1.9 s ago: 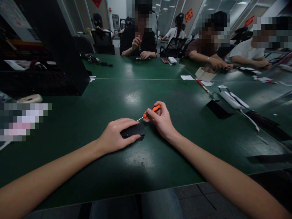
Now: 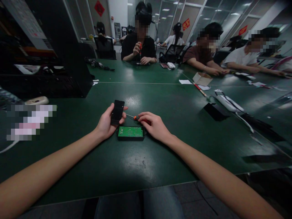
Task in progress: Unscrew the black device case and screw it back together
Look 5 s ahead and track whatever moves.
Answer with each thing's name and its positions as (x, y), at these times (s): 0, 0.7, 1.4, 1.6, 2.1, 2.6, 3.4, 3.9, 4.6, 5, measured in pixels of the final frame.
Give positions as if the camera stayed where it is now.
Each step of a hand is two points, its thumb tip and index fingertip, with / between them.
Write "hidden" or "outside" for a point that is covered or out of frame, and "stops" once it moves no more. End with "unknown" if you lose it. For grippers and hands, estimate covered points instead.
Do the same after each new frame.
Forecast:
orange and black screwdriver: (136, 118) (140, 127) stops
flat black case cover: (117, 113) (120, 111) (123, 111) (126, 111) (128, 112) (128, 112) (131, 116) (140, 119) (237, 124) (247, 130)
black case base with green circuit board: (131, 133) (129, 133) (129, 133) (129, 133) (129, 136) (130, 138) (239, 132) (238, 137) stops
left hand: (115, 102)/(128, 108) (119, 105)/(126, 110) (124, 107)/(128, 111) (129, 113)/(130, 107) (131, 116)/(131, 108) (132, 115)/(131, 108) (131, 125)/(132, 106) (136, 128)/(137, 118) (138, 127)/(141, 127) (138, 126)/(140, 128)
right hand: (141, 121)/(138, 124) (130, 143)/(124, 127) (129, 141)/(121, 131) (130, 141)/(121, 132) (130, 144)/(121, 129) (131, 146)/(121, 133) (233, 133)/(237, 121) (164, 132)/(159, 121) (237, 130)/(239, 121) (246, 134)/(245, 127)

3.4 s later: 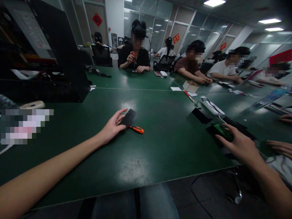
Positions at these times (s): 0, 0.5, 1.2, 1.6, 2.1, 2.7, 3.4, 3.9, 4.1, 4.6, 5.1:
flat black case cover: (127, 119) (136, 122) (216, 127) (228, 131) (224, 130) (223, 130) (221, 132) (220, 132) (219, 131) (214, 131) (217, 129)
left hand: (128, 127)/(128, 110) (132, 131)/(133, 121) (133, 130)/(137, 130) (134, 129)/(136, 130) (134, 130)/(136, 131) (135, 131)/(137, 132) stops
right hand: (217, 134)/(219, 123) (158, 134)/(153, 124) (219, 131)/(220, 123) (227, 134)/(226, 129) (223, 133)/(223, 128) (223, 134)/(223, 130) (221, 134)/(220, 128) (221, 130)/(220, 128) (213, 129)/(213, 123) (213, 127)/(213, 124) (216, 126)/(214, 126)

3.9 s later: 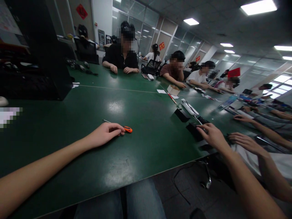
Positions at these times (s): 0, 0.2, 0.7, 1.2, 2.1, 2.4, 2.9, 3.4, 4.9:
black device case: (182, 115) (182, 115) (182, 115) (182, 115) (182, 115) (182, 115) (162, 116) (123, 139) (124, 139)
left hand: (123, 131)/(125, 133) (122, 131)/(125, 133) (122, 132)/(125, 134) (122, 131)/(125, 133) (123, 131)/(125, 134) (123, 131)/(125, 134) (122, 126)/(124, 121) (123, 137)/(128, 128) (125, 147)/(130, 134)
right hand: (196, 128)/(196, 126) (191, 127)/(191, 122) (190, 125)/(191, 122) (193, 125)/(191, 124) (190, 122)/(190, 124) (191, 116)/(193, 119) (165, 119)/(169, 117) (127, 134)/(131, 134) unknown

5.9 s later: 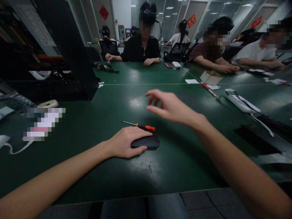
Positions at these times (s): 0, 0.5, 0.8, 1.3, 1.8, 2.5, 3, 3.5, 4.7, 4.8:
orange and black screwdriver: (141, 127) (160, 103) (171, 109) (164, 115) (164, 116) (166, 113) (159, 111) (160, 112) (166, 117) (166, 118)
right hand: (146, 112)/(144, 101) (164, 100)/(162, 92) (181, 105)/(182, 83) (168, 112)/(166, 94) (152, 123)/(161, 98) (157, 112)/(169, 92) (152, 116)/(160, 87) (150, 122)/(157, 94) (156, 124)/(152, 104) (157, 125)/(152, 111)

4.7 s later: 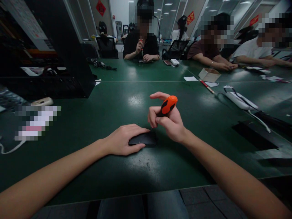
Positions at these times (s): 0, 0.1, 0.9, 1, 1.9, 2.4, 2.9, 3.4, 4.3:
orange and black screwdriver: (164, 112) (163, 113) (161, 111) (159, 114) (160, 109) (144, 112) (156, 105) (155, 103) (152, 107)
black device case: (143, 139) (143, 139) (143, 140) (143, 140) (143, 139) (142, 137) (142, 128) stops
left hand: (144, 147)/(151, 132) (144, 147)/(152, 133) (144, 147)/(151, 135) (144, 146)/(150, 136) (144, 147)/(150, 134) (144, 142)/(148, 131) (143, 133)/(142, 122) (142, 131)/(142, 121) (141, 132)/(142, 123)
right hand: (154, 120)/(150, 99) (155, 122)/(150, 107) (150, 114)/(153, 119) (147, 119)/(151, 122) (151, 116)/(151, 120) (141, 120)/(136, 117) (155, 110)/(149, 111) (147, 110)/(145, 103) (146, 117)/(157, 87)

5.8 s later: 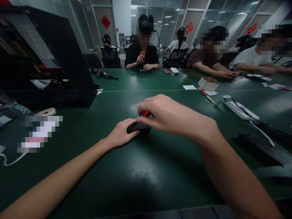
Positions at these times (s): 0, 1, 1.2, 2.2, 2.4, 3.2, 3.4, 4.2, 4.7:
orange and black screwdriver: (146, 114) (145, 112) (141, 113) (162, 125) (162, 126) (161, 126) (154, 131) (159, 127) (156, 127)
black device case: (139, 127) (139, 127) (138, 128) (137, 136) (137, 136) (137, 136) (138, 135) stops
left hand: (139, 131)/(141, 123) (139, 132)/(141, 123) (139, 131)/(140, 125) (143, 141)/(141, 132) (143, 140)/(141, 132) (143, 141)/(141, 133) (142, 139)/(142, 131) (142, 138)/(143, 129) (142, 138)/(142, 128)
right hand: (142, 119)/(142, 121) (141, 116)/(144, 116) (141, 115)/(139, 116) (163, 128)/(165, 130) (165, 128)/(167, 131) (157, 130)/(158, 130) (151, 131)/(161, 132) (155, 121)/(161, 128) (153, 121)/(161, 131)

